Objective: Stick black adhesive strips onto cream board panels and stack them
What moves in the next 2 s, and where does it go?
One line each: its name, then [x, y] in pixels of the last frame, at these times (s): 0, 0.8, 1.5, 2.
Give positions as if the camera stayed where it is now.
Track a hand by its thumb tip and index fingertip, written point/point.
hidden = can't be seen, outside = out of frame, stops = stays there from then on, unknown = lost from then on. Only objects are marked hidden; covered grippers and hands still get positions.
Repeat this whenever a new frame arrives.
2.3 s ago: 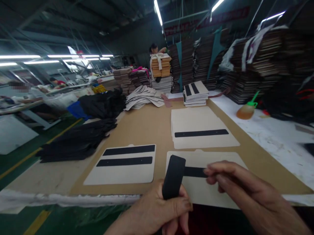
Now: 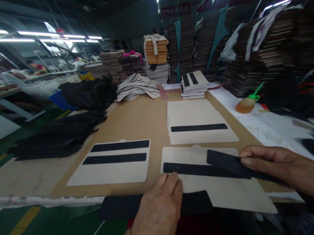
bundle of black strips: [155, 205] [150, 187] stops
left hand: [169, 196]/[180, 185] [170, 177]/[174, 162] [177, 175]/[174, 162] [179, 176]/[174, 162]

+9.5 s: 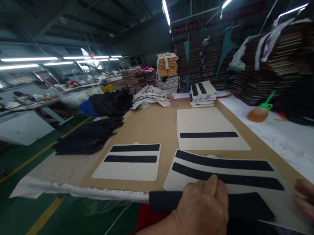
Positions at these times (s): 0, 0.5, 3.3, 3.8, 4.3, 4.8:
cream board panel with black back: [226, 183] [172, 144] [128, 159] stops
cream board panel with black back: [208, 128] [208, 128] [208, 128] [206, 128] [215, 173] [215, 180]
bundle of black strips: [196, 204] [122, 169] [175, 172] [190, 155] [177, 206] [173, 183]
left hand: [224, 207]/[222, 186] [136, 153]/[147, 149] [172, 179]/[175, 165] [186, 162]/[183, 152] [169, 212]/[175, 191] [195, 197]/[192, 200]

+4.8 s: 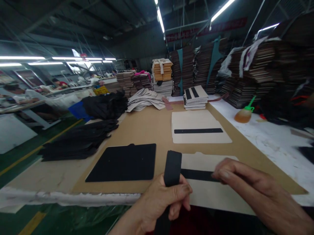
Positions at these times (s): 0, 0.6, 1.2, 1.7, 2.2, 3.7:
bundle of black strips: [171, 180] [180, 172] [168, 177] [170, 204] [161, 190] [160, 187]
black adhesive strip: hidden [190, 172] outside [260, 153] [220, 159] [200, 159]
left hand: [192, 190]/[189, 195] [205, 182]/[200, 190] [182, 178]/[184, 196] [176, 196]/[191, 185] [180, 180]/[184, 168] [181, 174]/[180, 166]
right hand: [213, 172]/[208, 173] [201, 179]/[193, 170] [300, 130]/[302, 129] [238, 141]/[238, 141] [190, 151]/[193, 151] [179, 157]/[180, 158]

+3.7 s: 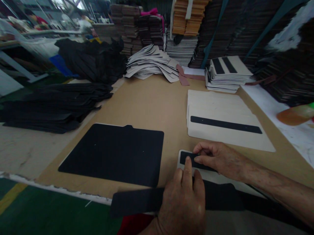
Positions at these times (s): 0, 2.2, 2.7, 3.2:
black adhesive strip: [233, 173] [216, 166] stops
right hand: [196, 158]/[195, 160] [277, 178]/[284, 178] [275, 178]/[280, 179] [286, 190]/[265, 183]

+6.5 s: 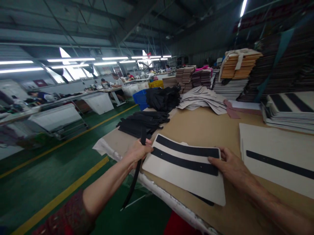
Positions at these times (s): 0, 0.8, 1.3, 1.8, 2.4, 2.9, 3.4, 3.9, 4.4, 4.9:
cream board panel with black back: [185, 164] [181, 166] [177, 162] [179, 159] stops
cream board panel with black strip: [282, 157] [282, 157] [282, 157] [282, 157] [305, 161] outside hidden hidden hidden hidden
bundle of black strips: [139, 160] [144, 154] [142, 151] [275, 212] [264, 174] outside outside outside outside [274, 224]
left hand: [155, 149]/[151, 143] [149, 167]/[152, 152] [149, 162]/[146, 148] [271, 227]/[273, 224] [262, 184]/[256, 178] outside outside outside outside outside
right hand: [211, 154]/[212, 148] [220, 200]/[213, 169] [216, 210]/[211, 170] outside outside unknown

